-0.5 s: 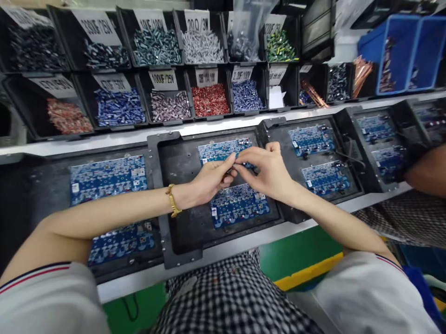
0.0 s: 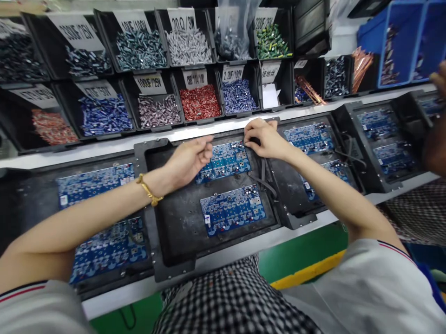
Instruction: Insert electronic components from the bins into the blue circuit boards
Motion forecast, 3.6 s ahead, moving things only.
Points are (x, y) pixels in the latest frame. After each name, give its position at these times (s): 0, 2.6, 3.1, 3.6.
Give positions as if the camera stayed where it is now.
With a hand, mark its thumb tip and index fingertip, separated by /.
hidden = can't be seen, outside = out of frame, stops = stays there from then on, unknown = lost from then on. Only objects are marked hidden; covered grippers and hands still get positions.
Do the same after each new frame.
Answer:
black tray with two blue circuit boards: (213, 195) (213, 195) (278, 170) (304, 162)
right hand: (249, 143)/(247, 146) (261, 193)/(256, 190) (250, 202)/(240, 191) (258, 176)/(256, 151)

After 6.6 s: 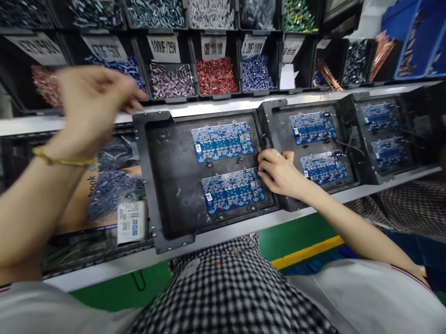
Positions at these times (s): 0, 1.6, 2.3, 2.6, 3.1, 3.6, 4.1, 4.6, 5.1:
handful of blue capacitors: hidden hidden hidden hidden hidden hidden (195, 164) (204, 167) (202, 184)
left hand: (159, 102)/(160, 110) (7, 20)/(13, 21) (185, 130)/(190, 133) (189, 132)/(192, 138) (129, 81)/(118, 67) unknown
right hand: (262, 172)/(262, 175) (199, 126)/(203, 131) (186, 136)/(192, 139) (197, 144)/(195, 148) (211, 177)/(212, 181) (208, 179)/(211, 182) (210, 156)/(206, 161) (207, 160)/(207, 163) (212, 150)/(208, 154)

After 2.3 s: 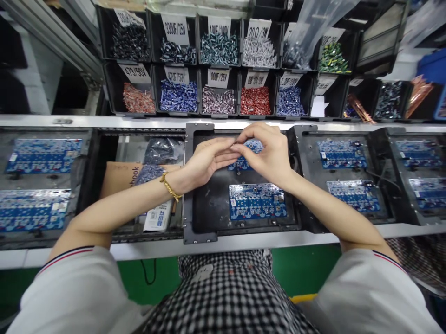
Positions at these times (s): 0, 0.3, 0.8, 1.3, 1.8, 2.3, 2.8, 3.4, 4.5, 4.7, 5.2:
handful of blue capacitors: hidden hidden hidden hidden (232, 169) (240, 172) (234, 187) (237, 176) (246, 187) stops
left hand: (232, 139)/(235, 142) (234, 142)/(235, 147) (190, 98)/(185, 88) unknown
right hand: (235, 144)/(236, 147) (243, 152)/(238, 155) (239, 184)/(239, 188) (237, 186)/(238, 189) (248, 163)/(242, 168) (245, 167)/(243, 169) (243, 160)/(239, 163) (243, 167)/(245, 169) (269, 161)/(267, 164) (272, 159)/(270, 163) (268, 162)/(270, 165)

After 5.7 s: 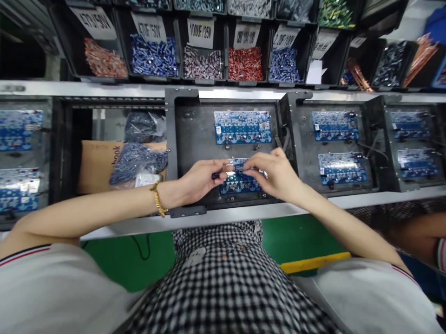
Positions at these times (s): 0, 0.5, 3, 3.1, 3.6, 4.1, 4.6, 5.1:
left hand: (226, 164)/(234, 164) (223, 163)/(229, 159) (204, 41)/(200, 35) outside (258, 129)/(257, 139) (252, 158)/(261, 158) (261, 164)/(269, 170) (258, 158)/(266, 162)
right hand: (245, 170)/(243, 172) (237, 182)/(234, 187) (271, 180)/(271, 182) (271, 179)/(271, 182) (268, 173)/(271, 176) (278, 157)/(273, 160) (274, 157)/(268, 161) (271, 160)/(269, 160)

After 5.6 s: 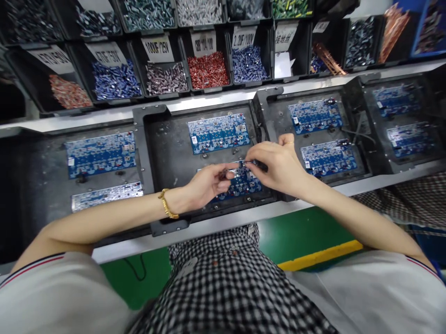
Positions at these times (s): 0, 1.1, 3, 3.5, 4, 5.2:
small black capacitors: (224, 173) (223, 143) hidden hidden hidden hidden
left hand: (230, 166)/(239, 169) (221, 138)/(228, 137) unknown
right hand: (247, 163)/(245, 166) (234, 127)/(231, 130) (242, 82)/(245, 87) (251, 58)/(249, 58) (239, 94)/(235, 100) (252, 108)/(250, 114)

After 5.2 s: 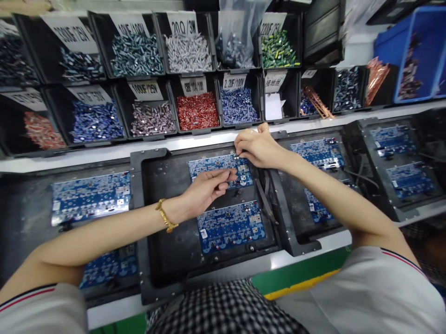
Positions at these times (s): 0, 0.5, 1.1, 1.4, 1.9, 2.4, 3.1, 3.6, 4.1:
left hand: (230, 173)/(237, 172) (233, 172)/(239, 182) (242, 217)/(248, 216) (244, 215)/(247, 218) (240, 213)/(246, 216) (240, 210)/(245, 220) (240, 224)/(248, 226) (235, 211)/(238, 215) (236, 207)/(236, 218)
right hand: (242, 152)/(240, 156) (240, 178)/(238, 179) (255, 202)/(253, 206) (257, 201)/(253, 205) (256, 200)/(254, 204) (255, 200)/(255, 206) (256, 200)/(254, 204) stops

